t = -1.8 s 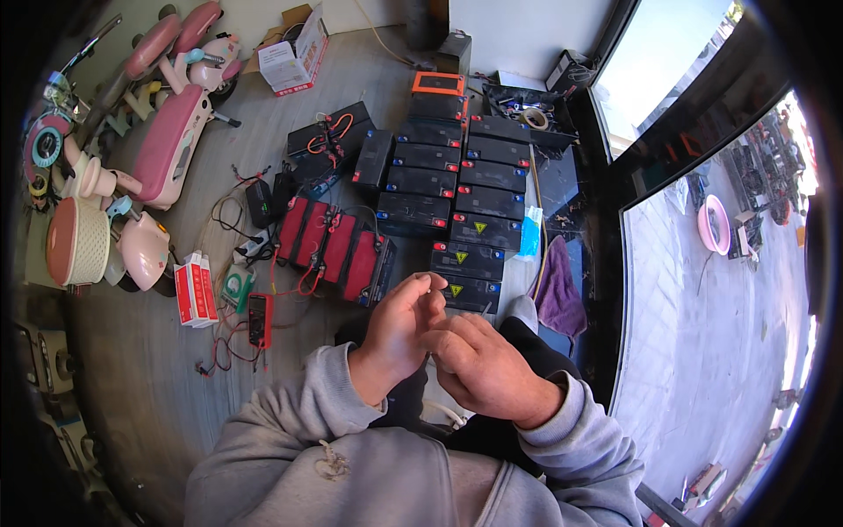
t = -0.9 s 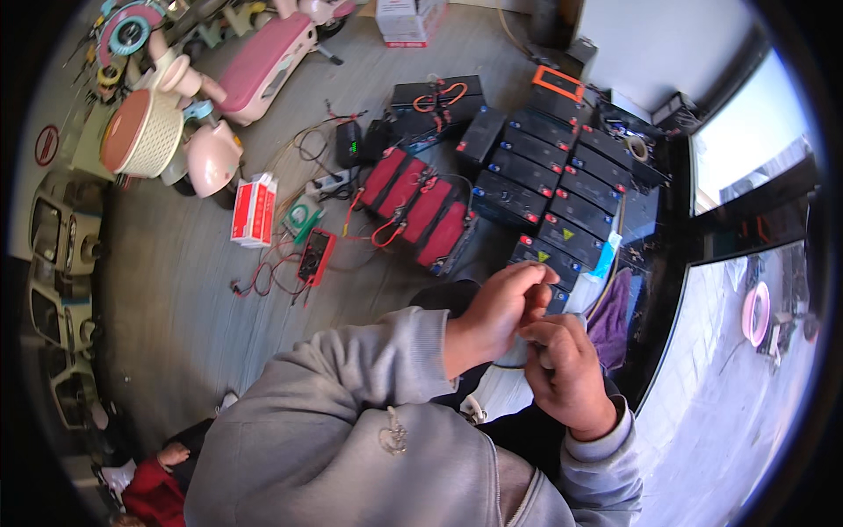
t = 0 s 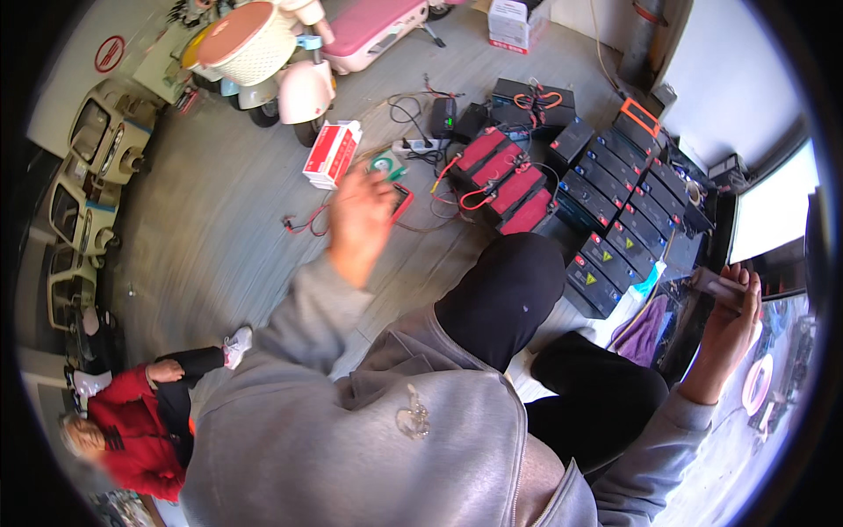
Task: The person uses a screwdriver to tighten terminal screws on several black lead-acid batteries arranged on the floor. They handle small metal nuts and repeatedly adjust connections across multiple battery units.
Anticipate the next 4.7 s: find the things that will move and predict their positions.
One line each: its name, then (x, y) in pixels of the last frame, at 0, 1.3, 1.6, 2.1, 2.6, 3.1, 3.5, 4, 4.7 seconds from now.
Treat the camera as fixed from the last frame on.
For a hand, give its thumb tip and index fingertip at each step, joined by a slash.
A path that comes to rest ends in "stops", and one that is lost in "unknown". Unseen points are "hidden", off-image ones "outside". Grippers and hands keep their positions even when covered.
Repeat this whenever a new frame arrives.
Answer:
screwdriver with brown handle: (705, 282) (404, 123) (370, 124) (364, 112) (367, 116) (364, 109) (364, 111) (364, 111) (364, 83)
left hand: (357, 172)/(366, 172) (405, 129)/(412, 140) (371, 125)/(368, 136) (368, 113)/(362, 120) (370, 117)/(366, 124) (367, 113)/(364, 116) (367, 112)/(361, 119) (365, 114)/(361, 118) (357, 97)/(362, 95)
right hand: (750, 287)/(744, 270) (480, 152)/(477, 146) (550, 176)/(545, 175) (566, 225)/(562, 226) (550, 212)/(546, 214) (539, 207)/(536, 212) (543, 215)/(539, 219) (538, 213)/(534, 217) (487, 134)/(485, 136)

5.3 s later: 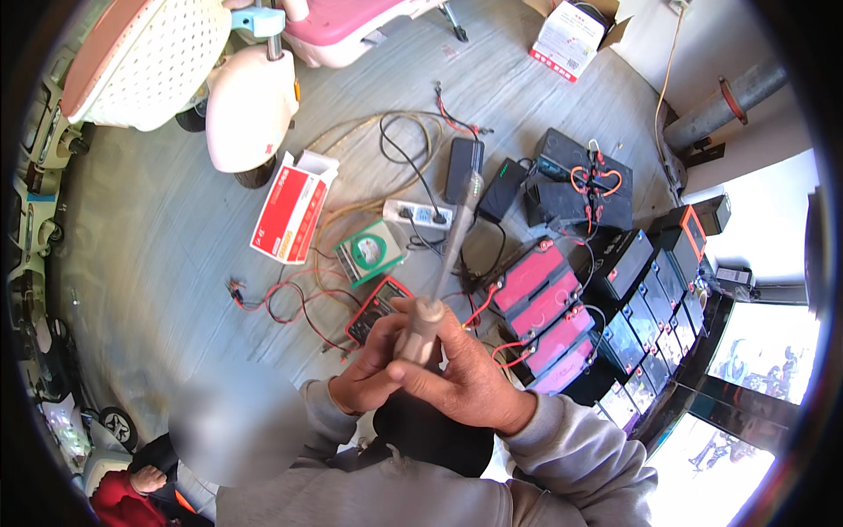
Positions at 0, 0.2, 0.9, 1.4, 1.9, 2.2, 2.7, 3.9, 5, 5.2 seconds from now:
screwdriver with brown handle: (428, 314) (525, 354) (640, 417) (632, 415) (642, 427) (638, 448) (641, 441) (673, 504) (671, 433) (657, 429)
left hand: (408, 373)/(423, 315) (442, 370)/(461, 343) (480, 270)/(478, 271) (474, 270)/(471, 271) (448, 314)/(457, 327) (480, 307)/(477, 299) (471, 300)/(468, 298) (618, 496)/(621, 496) (609, 383)/(609, 381) (606, 386)/(609, 383)
right hand: (402, 367)/(404, 307) (496, 365)/(491, 343) (628, 417)/(626, 408) (619, 417)/(616, 408) (629, 430)/(627, 421) (624, 450)/(623, 441) (630, 445)/(627, 437) (664, 506)/(660, 500) (674, 446)/(684, 439) (657, 440)/(669, 432)

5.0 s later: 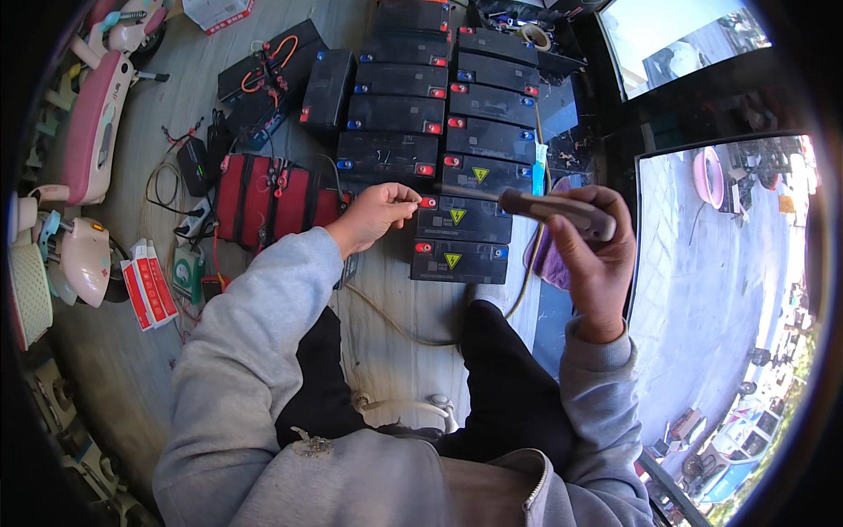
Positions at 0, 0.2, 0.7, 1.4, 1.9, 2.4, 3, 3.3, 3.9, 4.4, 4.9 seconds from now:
screwdriver with brown handle: (520, 204) (494, 215) (483, 219) (451, 201) (443, 195) (441, 196) (453, 198) (450, 201) stops
small metal terminal screw: (420, 202) (428, 206) (431, 213) (434, 200) (423, 202) (402, 202) stops
left hand: (417, 206)/(421, 203) (422, 212)/(425, 206) (424, 218)/(429, 211) (436, 204)/(434, 200) (422, 205)/(423, 197) (349, 227)/(363, 216) (354, 244)/(366, 234) (360, 238)/(372, 235) (355, 226)/(368, 232) (353, 225)/(372, 228) (349, 220)/(370, 227)
right hand: (551, 222)/(575, 195) (511, 231)/(534, 203) (499, 230)/(519, 203) (466, 212)/(459, 186) (446, 204)/(454, 178) (454, 198)/(460, 173) (467, 195)/(479, 183) (462, 200)/(477, 177) (466, 197)/(475, 164) (445, 197)/(463, 174) (458, 199)/(469, 177)

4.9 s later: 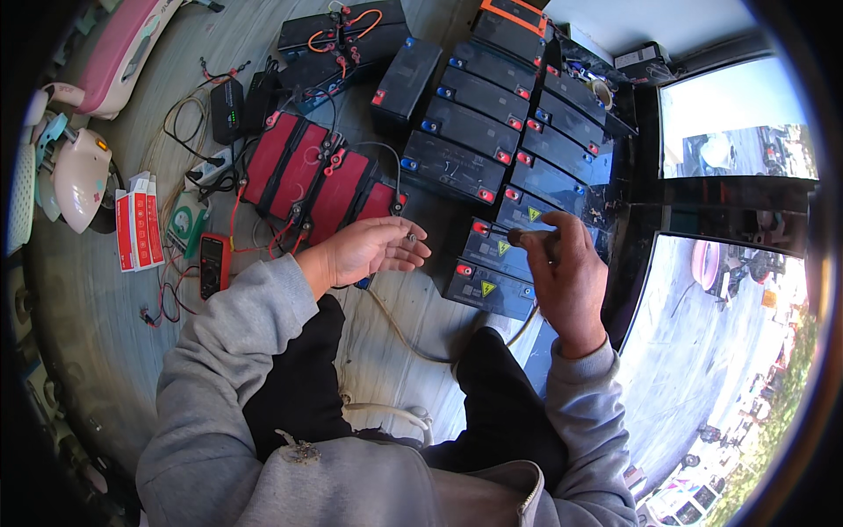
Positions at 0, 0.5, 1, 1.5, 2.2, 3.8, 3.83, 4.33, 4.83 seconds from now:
screwdriver with brown handle: (522, 238) (524, 238) (526, 236) (520, 237) (524, 237) (519, 241) (519, 241) (526, 238) (588, 208)
small metal screw with washer: (411, 237) (414, 236) (423, 244) (413, 237) (419, 238) (423, 248) (423, 249) (424, 250) (438, 246)
left hand: (405, 225)/(422, 237) (404, 237)/(430, 235) (415, 239)/(436, 245) (406, 231)/(429, 237) (413, 237)/(423, 238) (417, 247)/(428, 245) (417, 247)/(428, 245) (418, 249)/(430, 247) (432, 244)/(443, 243)
right hand: (534, 242)/(549, 225) (539, 248)/(557, 226) (538, 240)/(558, 221) (524, 248)/(551, 229) (532, 244)/(549, 219) (522, 252)/(541, 236) (521, 252)/(541, 236) (535, 253)/(554, 227) (643, 248)/(636, 226)

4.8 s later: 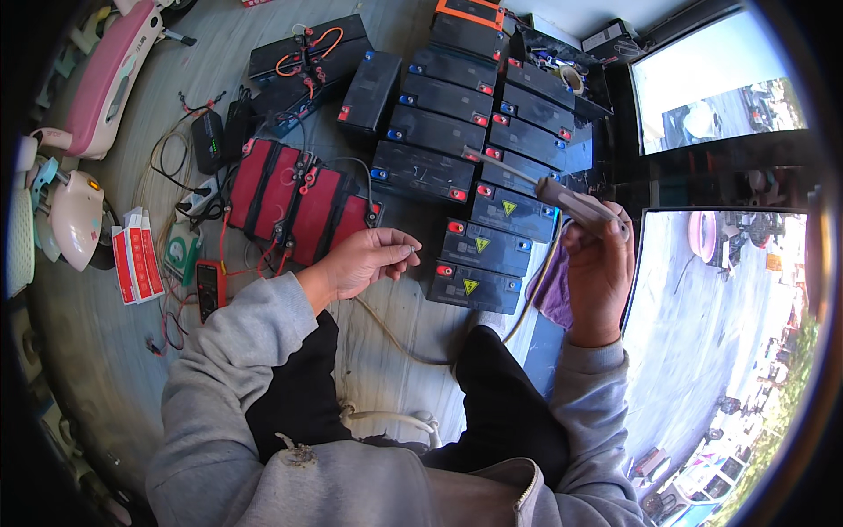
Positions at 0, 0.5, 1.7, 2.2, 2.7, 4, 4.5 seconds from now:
screwdriver with brown handle: (553, 192) (590, 279) (603, 315) (574, 344) (559, 305) (545, 295) (559, 277)
small metal screw with washer: (414, 249) (491, 245) (523, 272) (507, 311) (514, 282) (446, 307) hidden
left hand: (406, 248)/(418, 246) (485, 243)/(496, 244) (518, 270)/(525, 270) (503, 310)/(505, 306) (510, 280)/(510, 278) (416, 274)/(454, 279) (462, 332)/(511, 348)
right hand: (616, 225)/(608, 204) (638, 300)/(634, 282) (646, 336)/(644, 318) (591, 355)/(601, 341) (562, 322)/(568, 305) (554, 289)/(577, 289) (565, 275)/(582, 256)

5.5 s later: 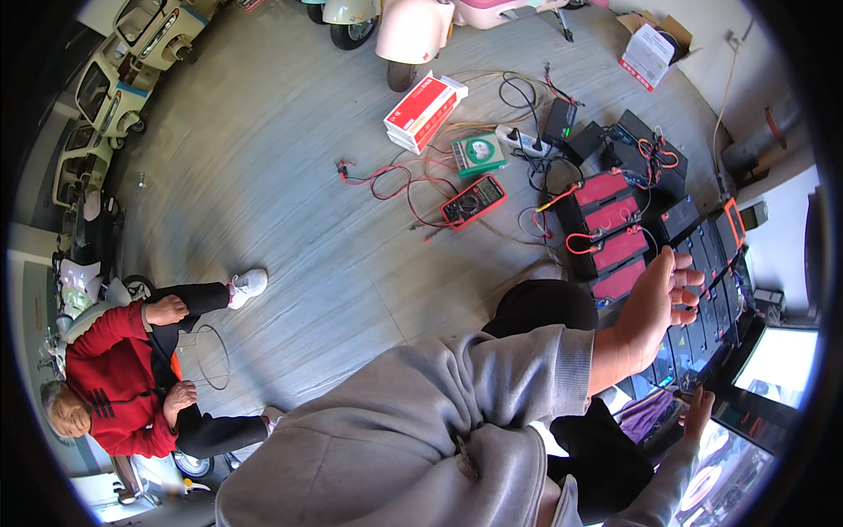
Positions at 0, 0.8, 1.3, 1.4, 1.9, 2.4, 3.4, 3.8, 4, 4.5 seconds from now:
left hand: (665, 250)/(689, 265) (661, 254)/(682, 273) (661, 260)/(681, 279) (663, 261)/(683, 280) (664, 262)/(683, 283) (661, 255)/(683, 279) (666, 259)/(685, 284) (670, 274)/(683, 297) stops

